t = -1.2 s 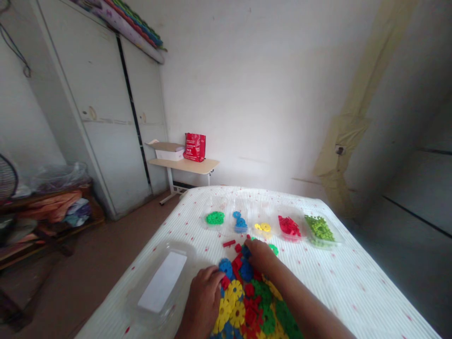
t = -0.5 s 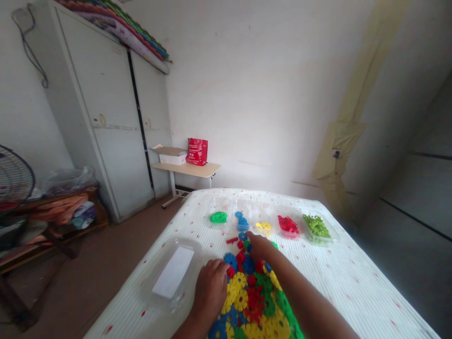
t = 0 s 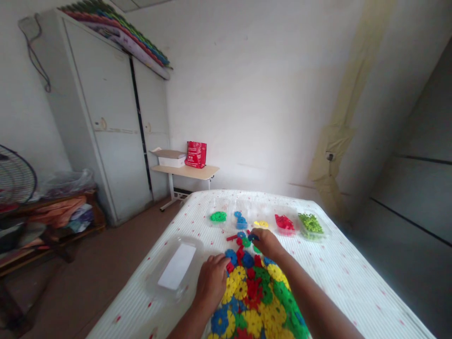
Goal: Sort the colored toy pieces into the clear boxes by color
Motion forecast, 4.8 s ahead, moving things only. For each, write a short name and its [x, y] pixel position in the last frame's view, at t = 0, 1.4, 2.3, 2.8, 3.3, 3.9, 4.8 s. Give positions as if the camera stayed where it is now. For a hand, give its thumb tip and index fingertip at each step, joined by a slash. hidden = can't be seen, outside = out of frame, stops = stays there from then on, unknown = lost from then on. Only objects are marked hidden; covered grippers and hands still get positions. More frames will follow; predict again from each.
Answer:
blue toy disc: [253, 237] [262, 230] hidden hidden hidden hidden hidden
yellow toy disc: hidden hidden [280, 274] [274, 273] [266, 241] [259, 216] [259, 216]
yellow toy disc: hidden [288, 281] [288, 281] [288, 281] [288, 281] [288, 281] [290, 258]
left hand: [222, 270]/[232, 260] [221, 269]/[231, 264] [275, 274]/[288, 275] [272, 272]/[277, 275] unknown
right hand: [258, 243]/[250, 240] [265, 234]/[264, 233] [313, 266]/[310, 269] [313, 267]/[309, 270] [313, 267]/[309, 271] [298, 278]/[293, 272] [293, 260]/[290, 256]

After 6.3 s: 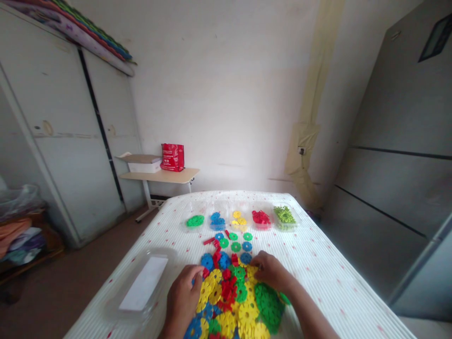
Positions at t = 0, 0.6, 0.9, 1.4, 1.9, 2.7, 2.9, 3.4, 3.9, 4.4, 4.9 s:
yellow toy disc: [252, 271] [251, 232] hidden hidden hidden hidden hidden hidden hidden hidden hidden
blue toy disc: [246, 258] [246, 258] [246, 258] [246, 258] [246, 260] [247, 259] [242, 249] [220, 220] hidden hidden hidden
blue toy disc: [207, 261] [207, 261] [207, 261] [207, 261] [207, 261] [207, 261] [207, 261] [207, 261] [209, 251] [211, 241] [210, 219]
left hand: [199, 272]/[205, 270] [199, 272]/[204, 271] [198, 272]/[205, 271] [200, 272]/[206, 271] [198, 273]/[206, 271] [198, 272]/[205, 270] [198, 272]/[206, 270] [195, 274]/[203, 264] [206, 261]/[211, 249] [212, 235]/[211, 238] [214, 214]/[213, 215]
right hand: [260, 275]/[249, 269] [254, 235]/[250, 232] [256, 227]/[252, 226] [247, 263]/[243, 258] [250, 259]/[246, 254] [251, 265]/[249, 257] [243, 249]/[242, 245] [254, 229]/[253, 232] [292, 256]/[289, 259] stops

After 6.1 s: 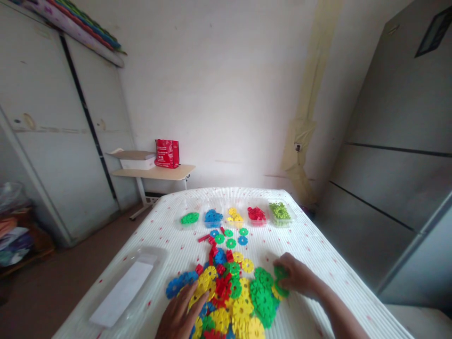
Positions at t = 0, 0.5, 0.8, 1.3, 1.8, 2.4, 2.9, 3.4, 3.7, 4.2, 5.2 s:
green toy disc: [280, 273] [286, 274] [296, 278] [287, 281] [284, 278] [229, 240] [190, 217] hidden hidden hidden hidden
green toy disc: [281, 287] [281, 287] [281, 287] [281, 285] [281, 278] [226, 241] [188, 218] hidden hidden hidden hidden
yellow toy disc: hidden hidden hidden hidden hidden hidden hidden [209, 255] [210, 253] [203, 251] [228, 208]
right hand: [284, 284]/[274, 270] [286, 275]/[286, 272] [294, 277]/[287, 270] [291, 292]/[279, 282] [292, 288]/[293, 281] [235, 248]/[239, 248] [242, 231]/[240, 230] [287, 247]/[287, 250] [288, 252]/[287, 257] stops

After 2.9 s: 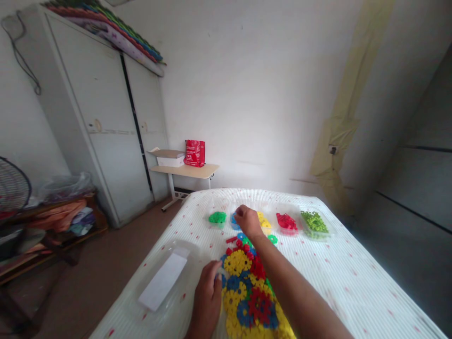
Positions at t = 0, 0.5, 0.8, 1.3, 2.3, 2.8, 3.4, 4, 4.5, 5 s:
yellow toy disc: hidden [239, 258] [240, 256] [234, 253] [260, 212] [264, 216] hidden hidden hidden hidden
green toy disc: hidden hidden hidden hidden hidden [296, 289] [297, 287] [298, 278] [282, 258] [221, 216]
left hand: [217, 275]/[222, 263] [236, 267]/[237, 252] [236, 264]/[242, 253] [234, 252]/[238, 251] [254, 218]/[250, 214] [246, 243]/[250, 244] [222, 280]/[229, 277] [221, 279]/[229, 278] [218, 280]/[227, 274] [217, 280]/[225, 272]
right hand: [276, 239]/[272, 237] [328, 265]/[328, 268] [329, 270]/[328, 276] [328, 271]/[327, 276] [329, 271]/[327, 276] [325, 271]/[320, 273] [310, 299]/[295, 286] [302, 279]/[304, 281] [285, 259]/[287, 261] [230, 218]/[227, 213]

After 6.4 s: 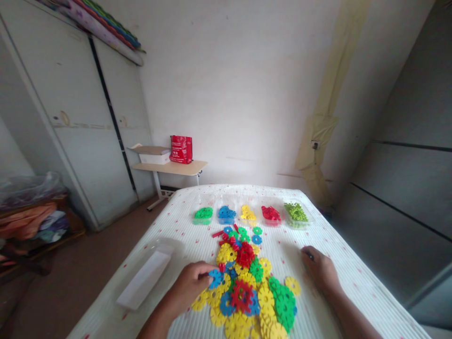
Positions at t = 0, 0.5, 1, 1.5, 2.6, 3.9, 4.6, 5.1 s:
blue toy disc: [215, 279] [217, 280] [217, 281] [217, 287] [221, 251] hidden hidden hidden
yellow toy disc: hidden hidden hidden [265, 267] [265, 267] [265, 267] [265, 267] [270, 250]
left hand: [211, 278]/[220, 273] [210, 282]/[219, 269] [212, 283]/[220, 273] [209, 291]/[221, 276] [218, 249]/[217, 253] [206, 280]/[204, 263] [204, 273]/[203, 265] [205, 274]/[205, 265]
right hand: [304, 254]/[301, 256] [304, 254]/[300, 256] [304, 255]/[300, 256] [304, 255]/[301, 256] [304, 255]/[300, 255] [273, 255]/[269, 259] [274, 258]/[266, 260] [271, 253]/[267, 252]

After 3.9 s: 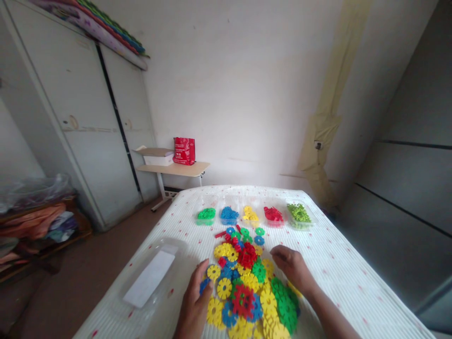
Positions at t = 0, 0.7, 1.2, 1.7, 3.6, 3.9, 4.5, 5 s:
yellow toy disc: [268, 267] [268, 267] [273, 250] [256, 249] hidden hidden hidden hidden
left hand: [210, 280]/[207, 263] [207, 273]/[207, 265] [208, 274]/[208, 265] [208, 276]/[207, 266] [255, 239]/[252, 233] stops
right hand: [276, 256]/[271, 259] [276, 259]/[269, 260] [274, 254]/[270, 253] [262, 251]/[253, 247] [309, 260]/[305, 262] stops

